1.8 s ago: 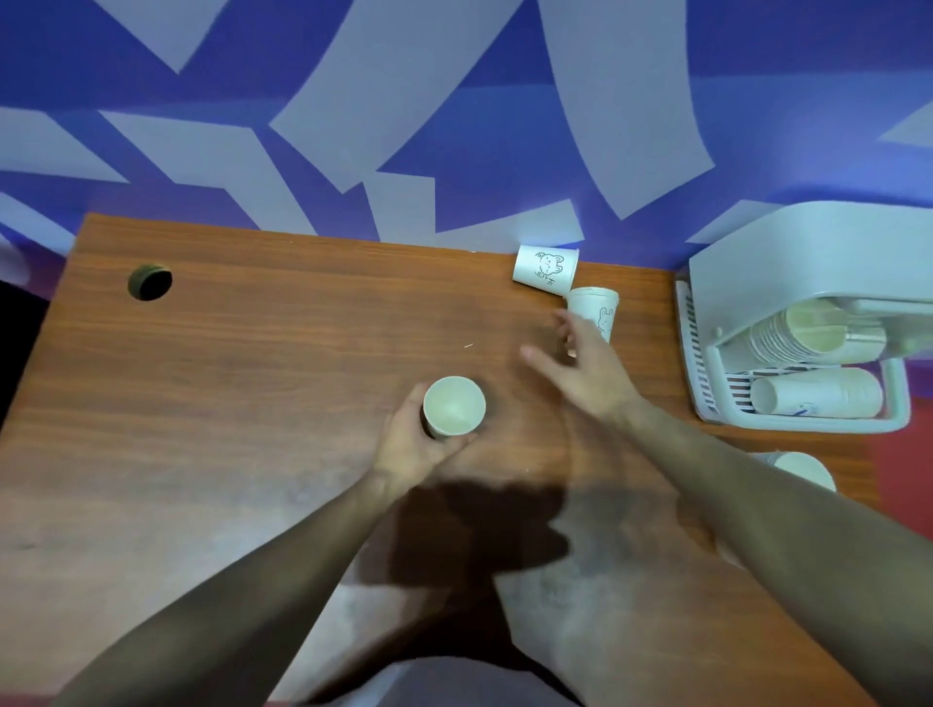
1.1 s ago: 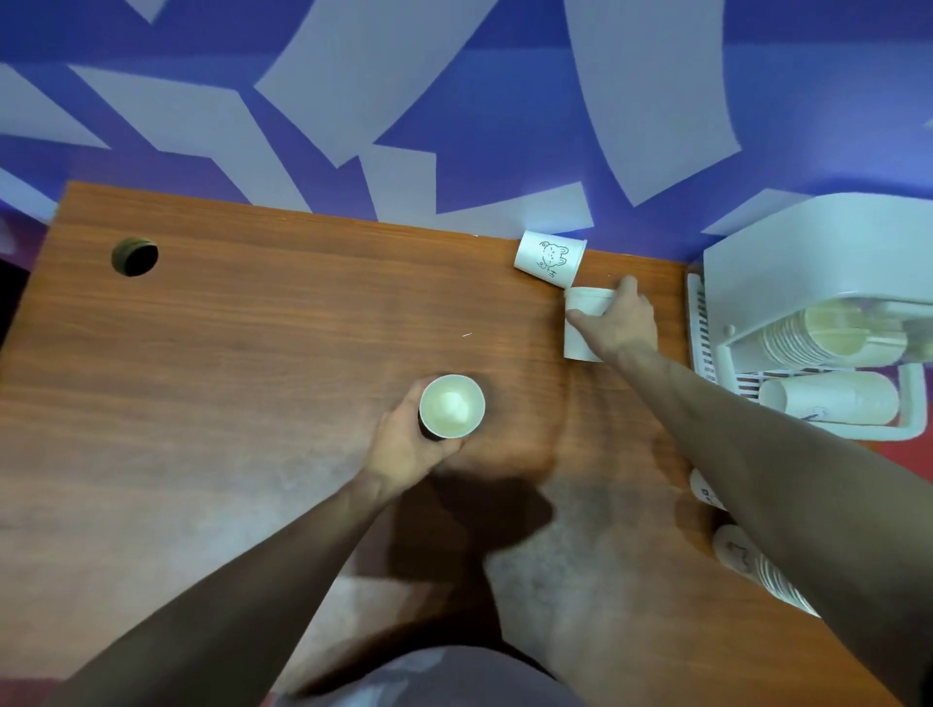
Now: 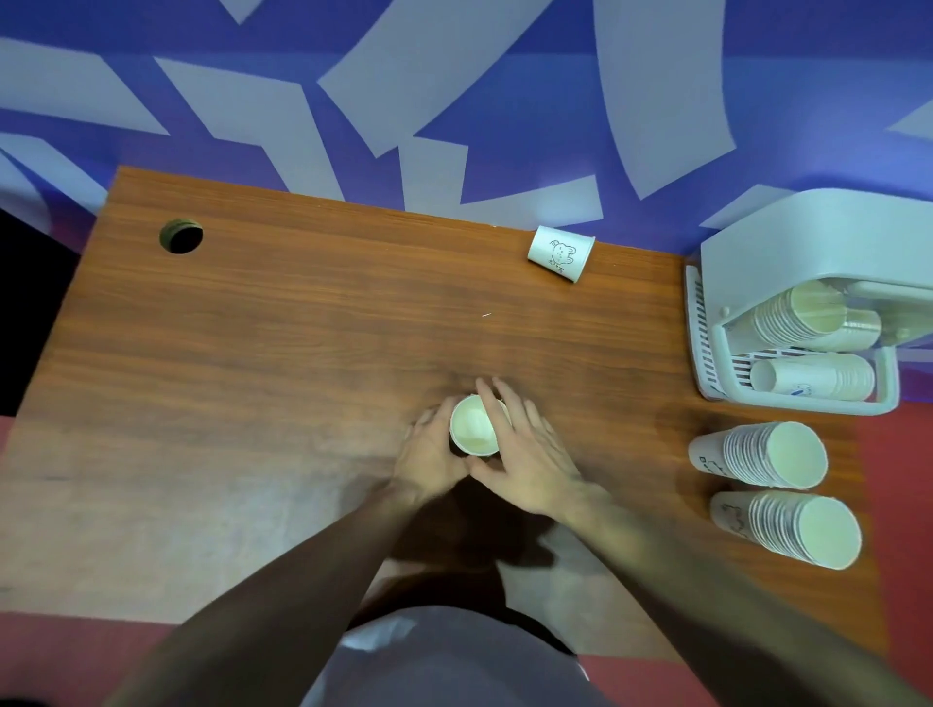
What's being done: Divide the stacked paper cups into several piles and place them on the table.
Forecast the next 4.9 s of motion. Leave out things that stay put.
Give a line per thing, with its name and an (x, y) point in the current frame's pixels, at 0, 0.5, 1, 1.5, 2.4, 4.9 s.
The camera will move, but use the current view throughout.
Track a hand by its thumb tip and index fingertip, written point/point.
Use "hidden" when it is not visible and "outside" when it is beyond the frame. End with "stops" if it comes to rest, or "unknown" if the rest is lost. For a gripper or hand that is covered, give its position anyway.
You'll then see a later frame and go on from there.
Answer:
short stack of paper cups: (472, 430) (476, 433) (477, 434) (473, 439) (458, 452) (801, 592)
white paper cup with cartoon print: (561, 252) (561, 252) (541, 258) (500, 331) (460, 453) hidden
left hand: (484, 457)/(474, 404) (491, 455)/(474, 397) (490, 452)/(472, 398) (482, 473)/(472, 406) (457, 485)/(454, 432) (715, 490)/(719, 407)
right hand: (470, 461)/(481, 379) (522, 329)/(538, 268) (558, 284)/(558, 236) (508, 371)/(513, 311) (452, 495)/(438, 421) (919, 553)/outside

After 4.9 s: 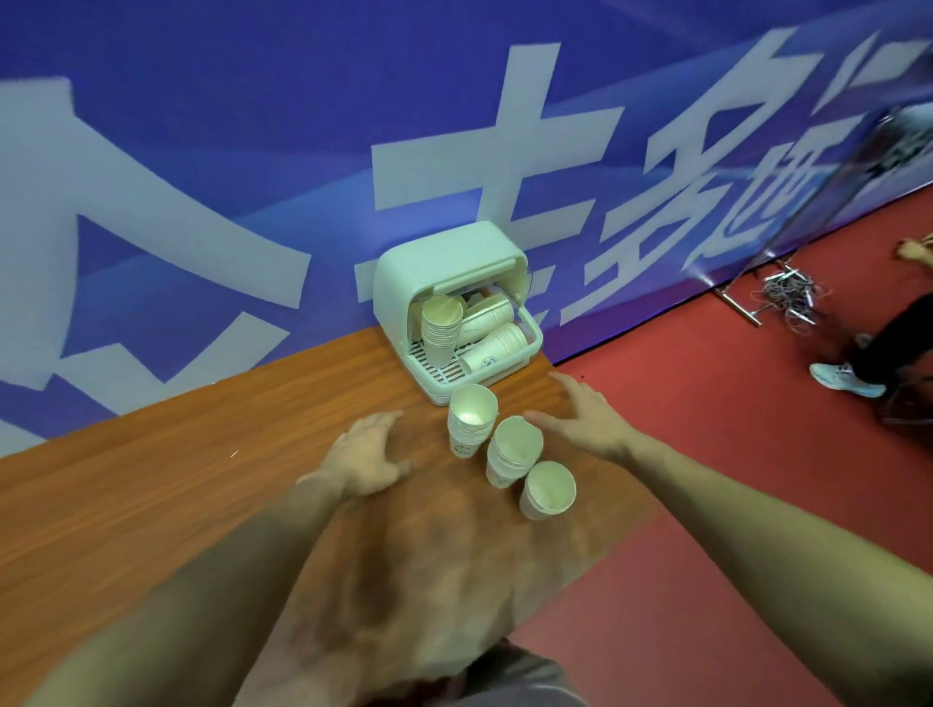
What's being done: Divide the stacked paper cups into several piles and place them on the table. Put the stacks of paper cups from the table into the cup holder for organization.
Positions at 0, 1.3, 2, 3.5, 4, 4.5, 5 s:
stack of white paper cups: (440, 327) (440, 327) (433, 332) (439, 344) stops
stack of white paper cups: hidden hidden (455, 304) (431, 315) (438, 309) (423, 314) (409, 319)
left hand: (419, 463)/(400, 408) (451, 353)/(439, 325) (432, 356)/(434, 343) (456, 353)/(443, 363) (455, 356)/(445, 361) (458, 359)/(447, 363) (464, 358)/(451, 354)
right hand: (524, 416)/(550, 373) (458, 347)/(464, 315) (431, 354)/(437, 322) (439, 334)/(455, 334) (441, 328)/(451, 325) unknown

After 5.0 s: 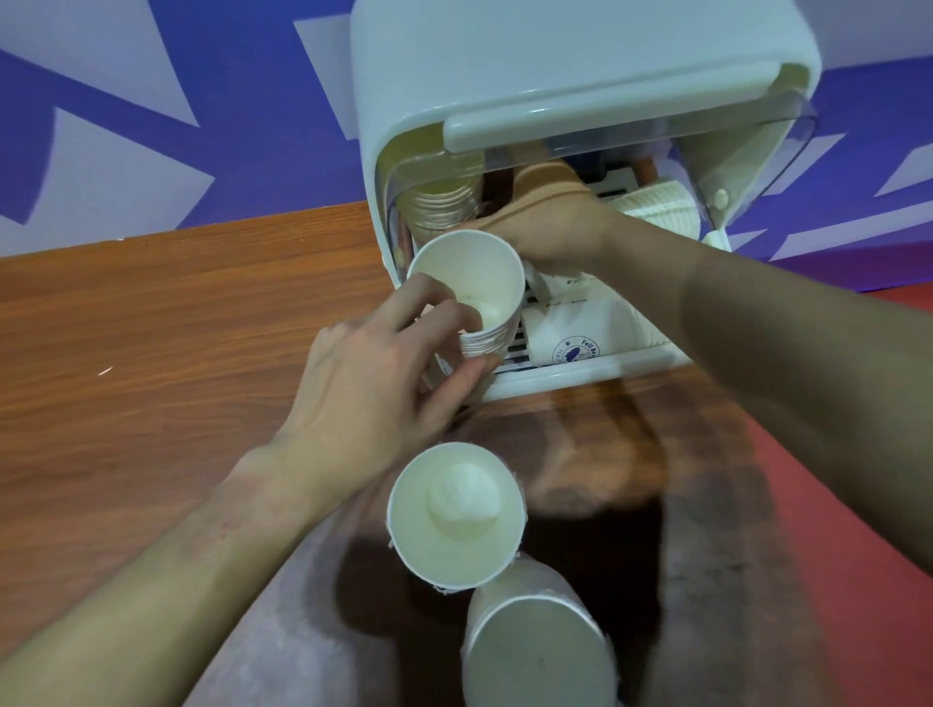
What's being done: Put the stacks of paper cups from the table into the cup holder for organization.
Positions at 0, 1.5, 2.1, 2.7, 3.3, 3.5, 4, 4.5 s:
stack of white paper cups: (468, 292) (445, 255) stops
stack of white paper cups: (440, 197) (432, 170) stops
stack of blue-logo paper cups: (656, 213) (656, 213) (603, 252) (567, 230) (566, 211) (557, 202) (530, 183) (549, 163)
stack of blue-logo paper cups: (590, 331) (590, 331) (590, 331) (590, 331) (590, 331) (590, 331) (590, 331) (604, 299)
left hand: (496, 353)/(474, 326) (374, 368)/(355, 333) (383, 379)/(364, 344) (383, 359)/(364, 323) (394, 342)/(365, 279) (381, 339)/(352, 279) (383, 353)/(354, 292) (392, 355)/(368, 303)
right hand: (449, 235)/(465, 214) (515, 304)/(535, 237) (617, 244)/(656, 196) (562, 198)/(646, 175) (514, 208)/(580, 188) (510, 232)/(547, 199) (492, 207)/(530, 188) (580, 276)/(600, 197)

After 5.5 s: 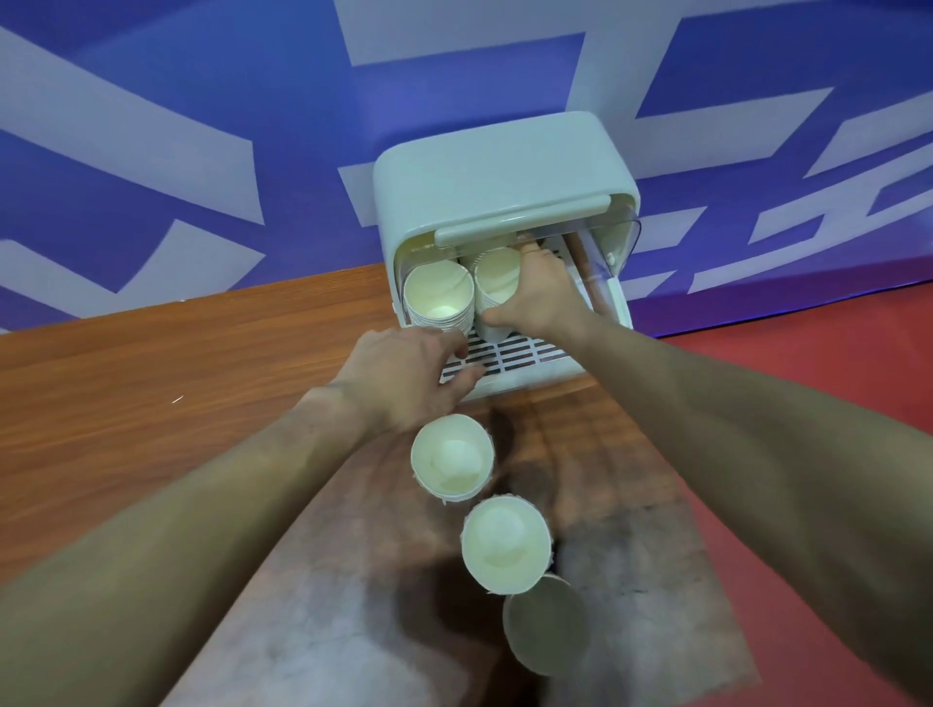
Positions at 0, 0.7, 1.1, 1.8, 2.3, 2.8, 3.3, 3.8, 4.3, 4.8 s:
tall stack of cartoon-print cups: (452, 456) (452, 456) (452, 456) (501, 404) (586, 277) (572, 278) (552, 267) (547, 249) stops
left hand: (483, 362)/(462, 355) (473, 382)/(462, 354) (458, 527)/(507, 413) (505, 452)/(526, 337) (571, 318)/(584, 201) (544, 352)/(553, 266) (537, 335)/(535, 264) (537, 331)/(533, 264) (531, 339)/(545, 272) (535, 570)/(572, 463)
right hand: (478, 321)/(513, 263) (529, 312)/(555, 266) (523, 469)/(506, 451) (487, 459)/(494, 385) (552, 326)/(593, 250) (546, 305)/(594, 268) (526, 274)/(563, 256) (527, 257)/(542, 246) (536, 265)/(568, 243) (573, 515)/(550, 493)

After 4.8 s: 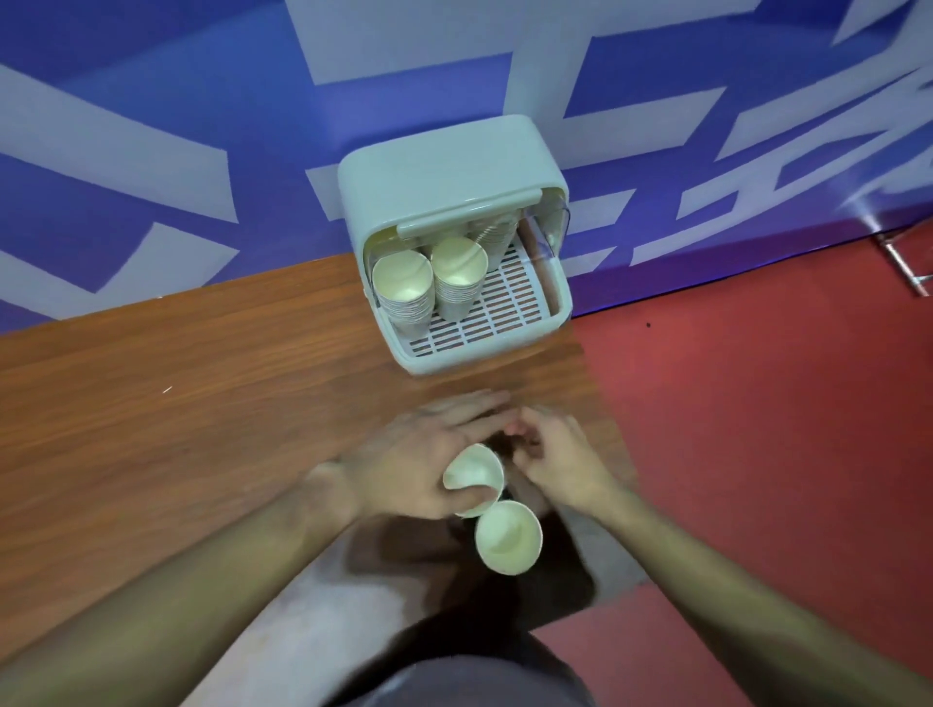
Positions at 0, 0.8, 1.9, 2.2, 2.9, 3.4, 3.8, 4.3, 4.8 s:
short stack of paper cups: (509, 536) (509, 536) (509, 536) (509, 536) (509, 536) (509, 536) (496, 539) (462, 317) (449, 297)
tall stack of cartoon-print cups: (474, 480) (500, 408) (522, 262) (519, 247) (513, 258) stops
left hand: (493, 489)/(518, 408) (498, 451)/(532, 359) (500, 293)/(522, 279) (482, 282)/(506, 276) (496, 278)/(513, 243) (457, 414)/(476, 350) (422, 481)/(426, 419) (360, 455)/(363, 390) (350, 376)/(344, 314)
right hand: (525, 453)/(506, 437) (468, 457)/(490, 392) (502, 300)/(527, 251) (495, 283)/(519, 237) (525, 296)/(555, 247) (485, 509)/(490, 456) (501, 583)/(473, 507) (445, 355)/(456, 287) (437, 332)/(464, 274)

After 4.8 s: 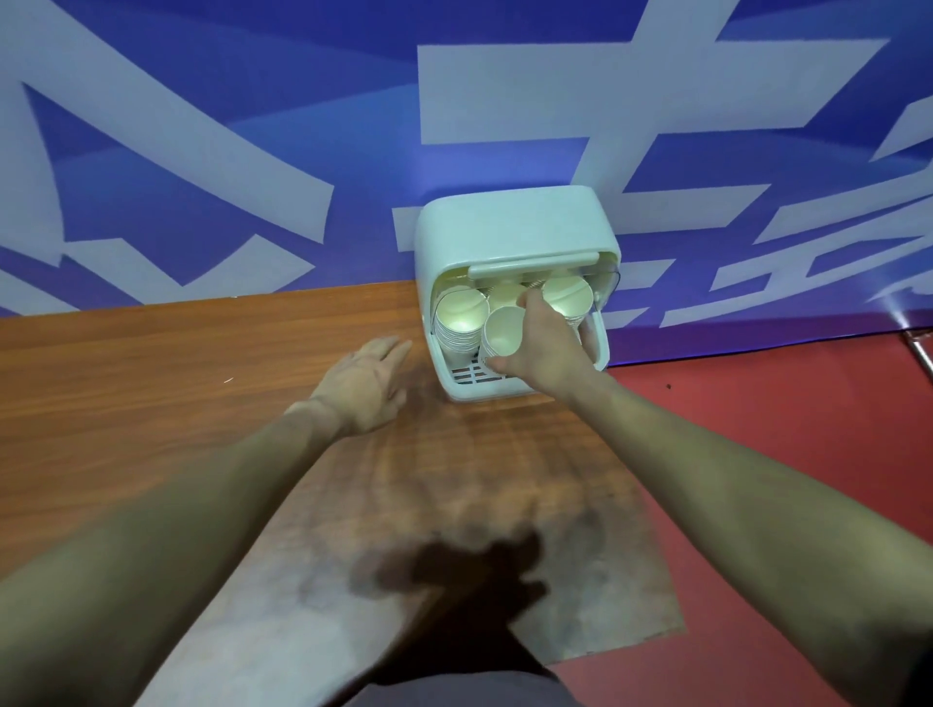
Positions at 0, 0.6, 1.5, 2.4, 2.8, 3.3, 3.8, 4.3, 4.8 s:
short stack of paper cups: (503, 335) (490, 357) (491, 354) (487, 356) (494, 351) stops
clear cup holder lid with white handle: (534, 268) (534, 268) (534, 268) (534, 268) (534, 268) (521, 265) (527, 300) (522, 363) (526, 369)
left hand: (403, 393)/(405, 337) (423, 415)/(429, 362) (404, 401)/(411, 347) (415, 392)/(421, 333) (410, 362)/(403, 295) (487, 294)/(493, 241) (495, 312)/(499, 292) (455, 419)/(481, 397) (463, 389)/(491, 365)
right hand: (489, 365)/(520, 317) (476, 384)/(501, 335) (509, 387)/(495, 382) (499, 366)/(506, 370) (543, 348)/(535, 330) (586, 287)/(556, 246) (592, 306)/(563, 281) (604, 411)/(571, 378) (605, 399)/(573, 368)

